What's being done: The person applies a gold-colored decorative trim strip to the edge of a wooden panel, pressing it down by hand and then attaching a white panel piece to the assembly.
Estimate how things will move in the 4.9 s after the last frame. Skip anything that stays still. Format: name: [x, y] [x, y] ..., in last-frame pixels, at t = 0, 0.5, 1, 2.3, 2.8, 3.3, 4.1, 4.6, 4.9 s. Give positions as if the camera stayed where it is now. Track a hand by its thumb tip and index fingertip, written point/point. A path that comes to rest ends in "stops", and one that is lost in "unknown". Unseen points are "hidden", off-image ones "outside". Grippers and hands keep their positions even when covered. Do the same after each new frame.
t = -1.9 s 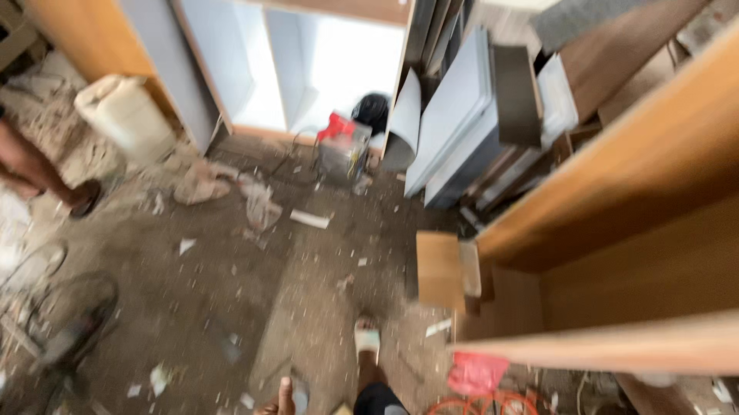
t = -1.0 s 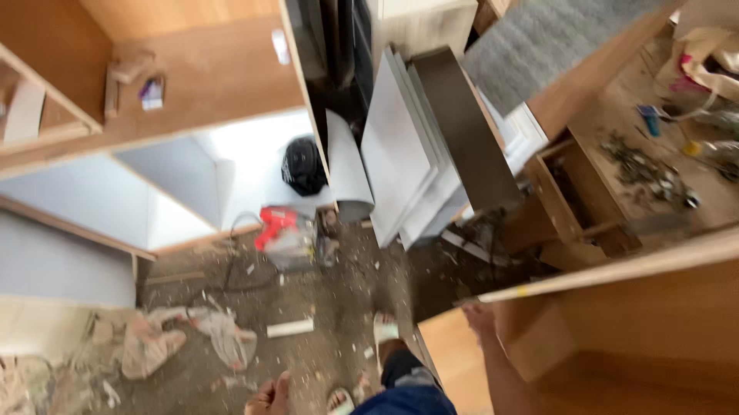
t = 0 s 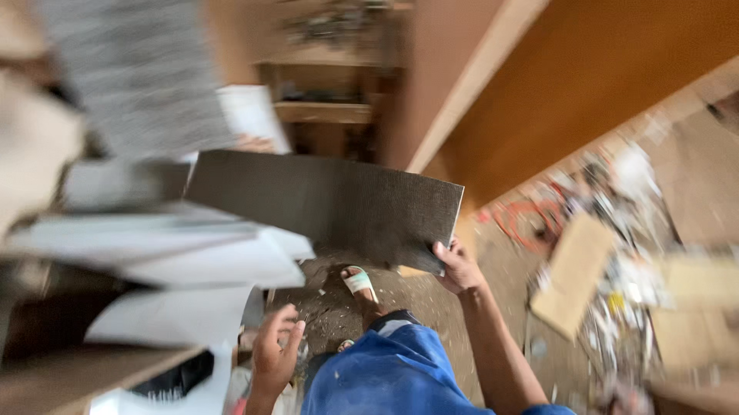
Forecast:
white laminate strip with dark brown back: [329, 205] [617, 399] outside outside outside outside outside outside outside
left hand: [305, 327]/[294, 307] outside [648, 378]/outside outside outside outside outside outside outside
right hand: [437, 246]/[425, 235] outside outside outside unknown

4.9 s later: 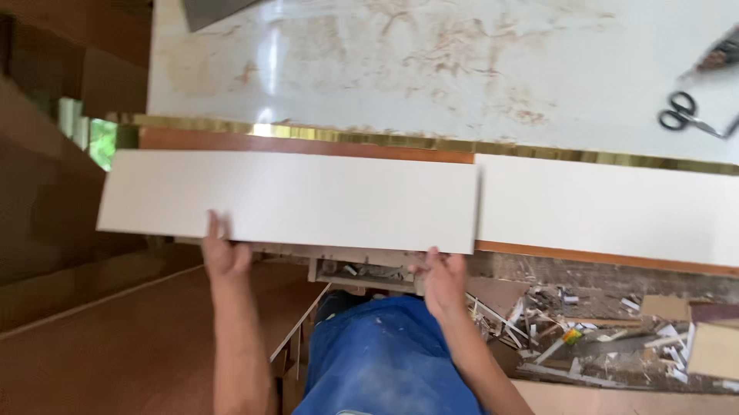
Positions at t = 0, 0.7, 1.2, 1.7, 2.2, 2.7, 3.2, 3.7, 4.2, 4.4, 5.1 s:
white laminate strip with dark brown back: [289, 199] [282, 179] [283, 175] [272, 175] [283, 176] [296, 183] [293, 178] [284, 171] [282, 161] [251, 153] [268, 170]
left hand: [220, 218]/[223, 208] [215, 192]/[211, 184] [222, 195]/[212, 183] [229, 191]/[212, 181] [234, 199]/[220, 191] [228, 197]/[204, 209] [224, 191]/[201, 210] [301, 228]/[331, 164] [217, 174]/[166, 167] [173, 196]/[168, 173] [161, 182]/[178, 163]
right hand: [431, 252]/[435, 239] [426, 235]/[427, 228] [432, 234]/[424, 237] [441, 233]/[422, 246] [396, 223]/[418, 155] [401, 251]/[411, 166] [421, 224]/[400, 184] [426, 224]/[400, 182] [424, 219]/[399, 178] [424, 221]/[405, 179] [431, 216]/[411, 181]

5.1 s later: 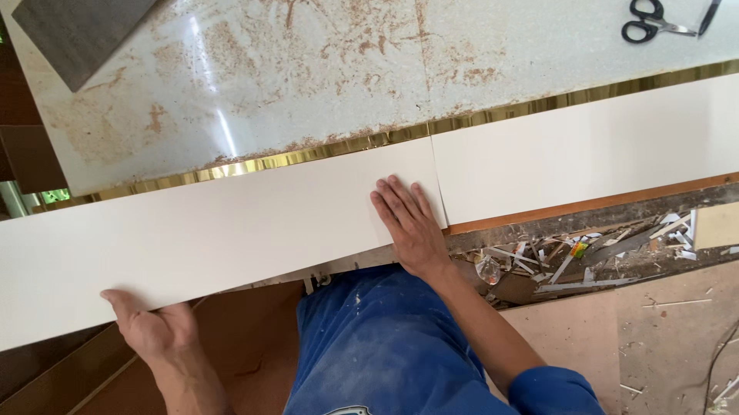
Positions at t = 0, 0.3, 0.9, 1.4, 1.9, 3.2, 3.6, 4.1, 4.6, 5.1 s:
white laminate strip with dark brown back: [214, 236] [219, 232] [245, 223] [245, 223] [240, 224] [250, 221] [236, 219] [246, 217] [225, 214] [247, 214]
left hand: [103, 293]/[117, 258] [122, 282]/[138, 256] [325, 265]/[288, 185] [173, 259]/[153, 277] [135, 265]/[124, 281] [141, 263]/[137, 261] [133, 239]/[85, 256] [169, 209]/[151, 181] [271, 263]/[254, 180] [302, 264]/[291, 182]
right hand: [404, 219]/[372, 192] [402, 219]/[373, 190] [401, 233]/[361, 194] [398, 232]/[355, 193] [393, 247]/[354, 198] [393, 236]/[374, 196] [378, 237]/[373, 195] [400, 248]/[368, 191] [365, 236]/[352, 194] [440, 231]/[448, 227]

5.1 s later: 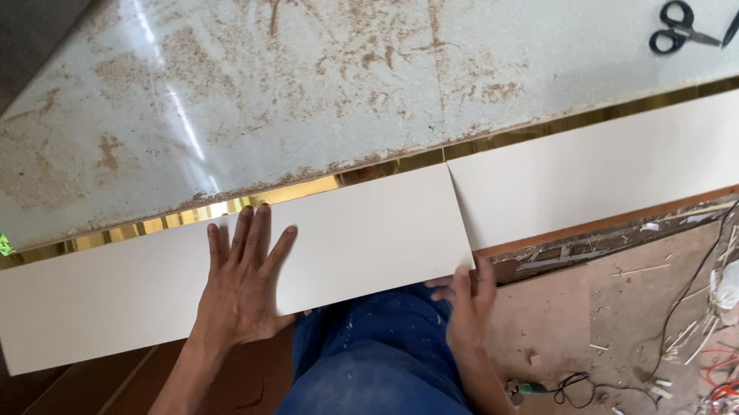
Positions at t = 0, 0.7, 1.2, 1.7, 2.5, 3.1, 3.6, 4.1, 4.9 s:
white laminate strip with dark brown back: [242, 269] [255, 265] [334, 256] [267, 293] [227, 301] [236, 296] [235, 296] [203, 330] [237, 266]
left hand: [313, 318]/[293, 228] [153, 312]/[85, 326] [145, 331]/[157, 349] [107, 396]/[103, 353] [66, 414]/[42, 370] [70, 398]/[48, 362] [77, 406]/[59, 358] unknown
right hand: [461, 266]/[466, 257] [464, 280]/[463, 278] unknown

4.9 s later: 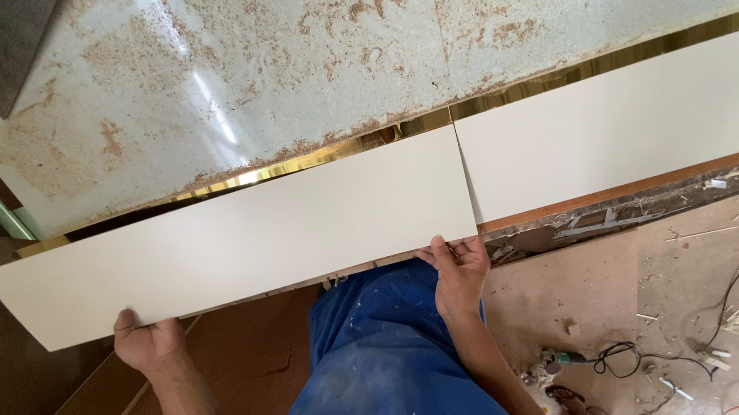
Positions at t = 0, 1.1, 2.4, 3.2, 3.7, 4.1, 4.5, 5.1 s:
white laminate strip with dark brown back: [248, 240] [254, 239] [256, 243] [265, 243] [257, 244] [263, 240] [264, 244] [243, 250]
left hand: [130, 308]/[121, 285] [122, 316]/[119, 295] [113, 324]/[107, 297] [127, 314]/[124, 298] [132, 293]/[140, 296] [169, 277]/[76, 355] [315, 289]/[270, 202] [311, 288]/[268, 198]
right hand: [436, 237]/[444, 232] [474, 217]/[449, 246] [473, 229]/[464, 236] [458, 230]/[459, 264] [446, 231]/[446, 225] [449, 231]/[452, 234] [447, 230]/[447, 244] [421, 254]/[417, 260]

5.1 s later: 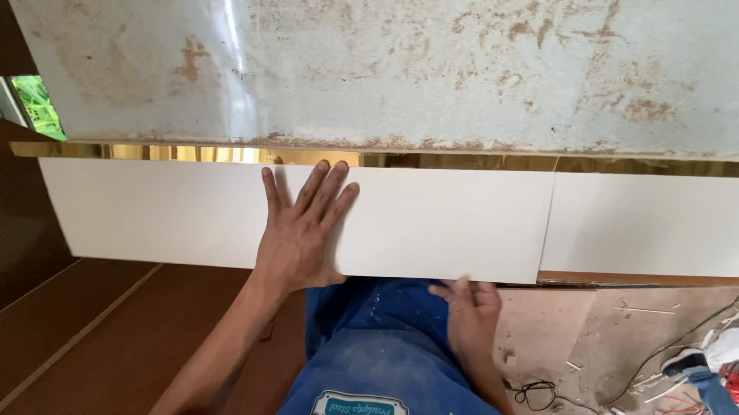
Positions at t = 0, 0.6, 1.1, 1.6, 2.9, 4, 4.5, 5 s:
white laminate strip with dark brown back: [298, 220] [312, 221] [309, 211] [377, 309] [395, 283] [343, 266] [350, 265] [353, 261]
left hand: [364, 282]/[358, 182] [274, 277]/[244, 178] [222, 272]/[171, 172] [240, 286]/[274, 189] [489, 294]/[531, 281] [204, 297]/[209, 293] [218, 298]/[217, 294] [215, 288]/[200, 295]
right hand: [467, 276]/[462, 282] [469, 265]/[462, 269] [470, 257]/[473, 245] outside [486, 304]/[450, 295] [506, 309]/[451, 294] [499, 313]/[484, 308] [522, 314]/[513, 320]

